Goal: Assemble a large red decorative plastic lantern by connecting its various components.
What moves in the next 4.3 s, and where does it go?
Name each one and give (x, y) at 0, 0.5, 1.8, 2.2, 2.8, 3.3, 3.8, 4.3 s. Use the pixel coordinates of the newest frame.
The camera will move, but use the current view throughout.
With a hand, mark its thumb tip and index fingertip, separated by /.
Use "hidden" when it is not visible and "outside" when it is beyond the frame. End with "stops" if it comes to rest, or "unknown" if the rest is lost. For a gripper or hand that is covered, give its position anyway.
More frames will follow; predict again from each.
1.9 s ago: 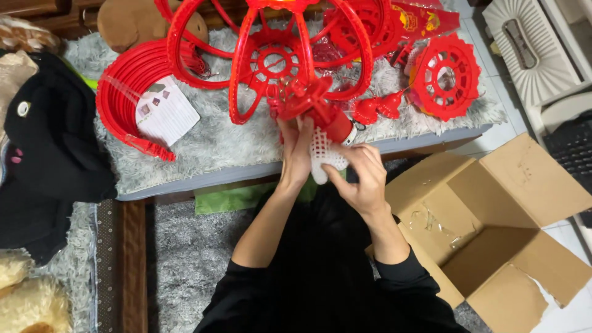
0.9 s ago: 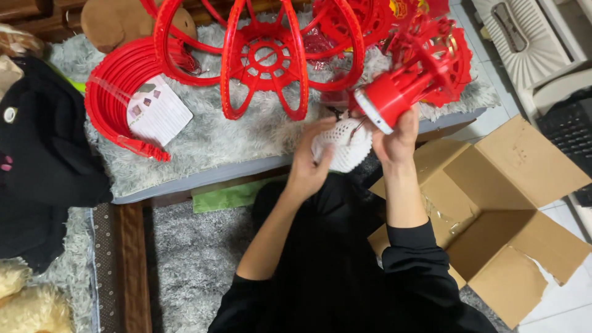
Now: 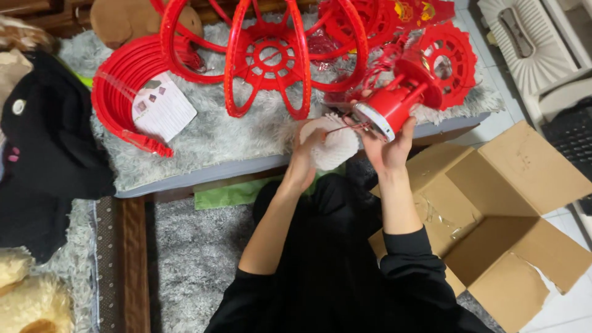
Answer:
red lamp motor unit with cord: (394, 100) (384, 121) (566, 131) (554, 175) (303, 140) (280, 164) (276, 158) (280, 111)
white foam mesh wrap: (331, 142) (326, 133) (447, 180) (456, 210) stops
left hand: (322, 132)/(321, 122) (336, 130)/(325, 124) (440, 183)/(433, 178) (422, 175)/(425, 166) (322, 158)/(304, 131) (290, 185)/(292, 141) (282, 171)/(278, 134) (294, 134)/(278, 115)
right hand: (415, 116)/(382, 90) (342, 132)/(370, 114) (502, 147)/(530, 116) (494, 187)/(525, 164) (310, 190)/(314, 133) (303, 136)/(277, 100) (320, 120)/(307, 85) (348, 83)/(341, 58)

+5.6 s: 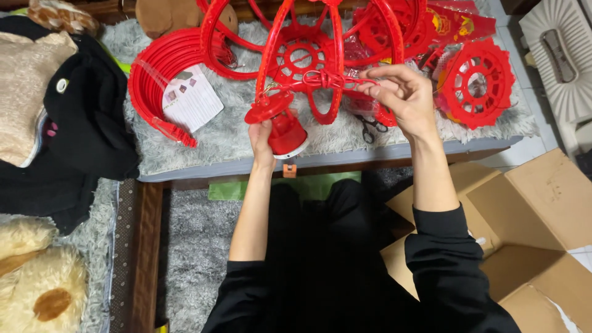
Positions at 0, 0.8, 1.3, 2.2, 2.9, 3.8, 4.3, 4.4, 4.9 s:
red lamp motor unit with cord: (279, 125) (289, 115) (286, 111) (291, 86) (289, 74) (299, 64) (305, 56) (307, 59) (312, 70)
left hand: (269, 118)/(275, 102) (286, 124)/(278, 94) (277, 108)/(275, 89) (317, 102)/(298, 84) (306, 85)/(290, 69) (314, 85)/(281, 55) (316, 81)/(302, 52) (316, 81)/(317, 56) (318, 91)/(318, 60)
right hand: (371, 90)/(372, 73) (376, 101)/(378, 78) (387, 98)/(394, 66) (354, 115)/(355, 104) (322, 44)/(327, 31) (312, 30)/(319, 28) (311, 15)/(315, 14) (312, 21)/(318, 20) (310, 46)/(315, 33)

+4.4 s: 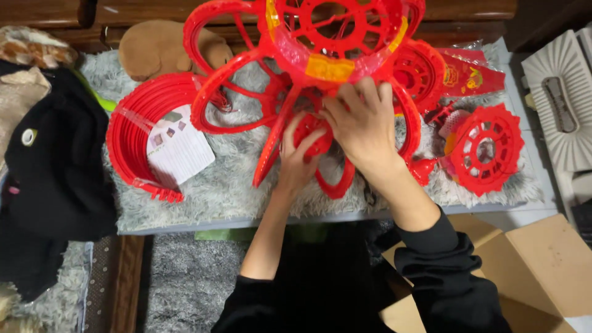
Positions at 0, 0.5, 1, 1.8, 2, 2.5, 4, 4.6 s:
red lamp motor unit with cord: (313, 136) (317, 141) (322, 106) (313, 80) (316, 76) (317, 107) (267, 139) (256, 143)
left hand: (320, 148)/(323, 129) (321, 156)/(323, 126) (325, 118)/(324, 87) (326, 83)/(318, 75) (328, 94)/(318, 93) (334, 154)/(322, 139) (283, 144)/(290, 132) (283, 164)/(260, 150)
right hand: (321, 107)/(329, 107) (317, 123)/(324, 113) (402, 35)/(396, 31) (337, 28)/(334, 26) (342, 27)/(335, 26) (346, 42)/(335, 44) (421, 82)/(417, 86) (361, 129)/(356, 120)

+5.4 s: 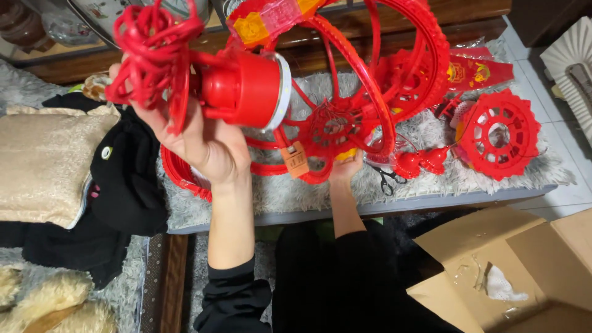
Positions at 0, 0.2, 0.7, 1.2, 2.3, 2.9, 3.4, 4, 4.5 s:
red lamp motor unit with cord: (229, 89) (234, 88) (262, 55) (258, 111) (298, 164) (309, 142) (312, 130) (305, 121) (304, 121)
large red ribbed lantern frame: (328, 79) (350, 82) (396, 66) (315, 92) (319, 111) stops
left hand: (202, 100)/(119, 76) (199, 105)/(107, 66) (232, 69)/(137, 32) (255, 112)/(204, 83) (307, 175)/(286, 166) (320, 147)/(312, 126) (332, 139)/(319, 113) (320, 125)/(303, 107) (319, 124)/(301, 107)
right hand: (360, 146)/(353, 135) (370, 145)/(364, 132) (373, 118)/(368, 99) (351, 149)/(342, 137) (362, 174)/(359, 156) (341, 149)/(335, 130) (328, 121)/(330, 115) (328, 98)/(329, 95) (330, 96)/(332, 91)

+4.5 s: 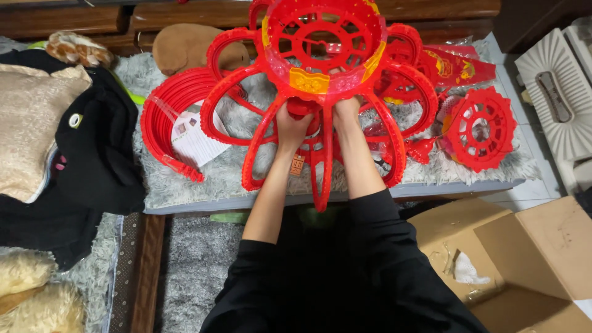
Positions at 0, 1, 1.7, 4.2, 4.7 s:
red lamp motor unit with cord: (300, 107) (302, 135) (314, 133) hidden (312, 105)
left hand: (315, 111)/(298, 92) (331, 72)/(325, 54) (331, 41)/(326, 33) (273, 155)/(263, 154) (328, 122)/(296, 88)
right hand: (328, 83)/(331, 78) (322, 88)/(327, 80) (302, 147)/(323, 124) unknown

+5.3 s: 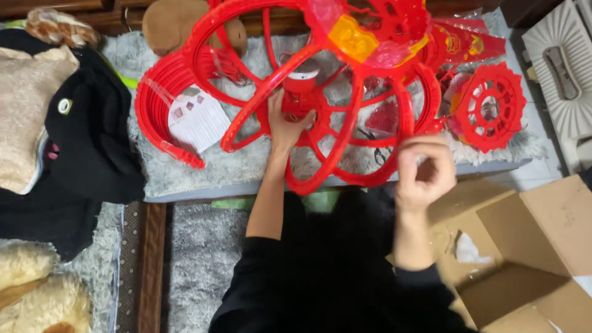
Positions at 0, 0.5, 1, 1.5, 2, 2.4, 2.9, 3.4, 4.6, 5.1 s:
red lamp motor unit with cord: (299, 91) (299, 94) (310, 81) (317, 93) (328, 87) (348, 83) (363, 63) (355, 70) (364, 63) (346, 86)
large red ribbed lantern frame: (319, 79) (302, 76) (334, 79) (333, 86) (333, 86) (337, 88) (351, 71) (347, 73) (340, 79) (357, 86)
left hand: (313, 115)/(283, 90) (313, 115)/(284, 90) (329, 104)/(296, 80) (332, 112)/(300, 85) (331, 131)/(313, 111) (321, 140)/(311, 140) (317, 122)/(308, 121) (319, 135)/(313, 130) (319, 139)/(316, 141) (316, 172)/(313, 160)
right hand: (383, 157)/(398, 148) (378, 99)/(372, 111) (417, 89)/(411, 102) (341, 132)/(348, 120) (329, 79)/(334, 71) (345, 73)/(363, 60) (360, 59)/(370, 55) (349, 64)/(365, 57) (362, 57)/(377, 43) (336, 88)/(346, 77)

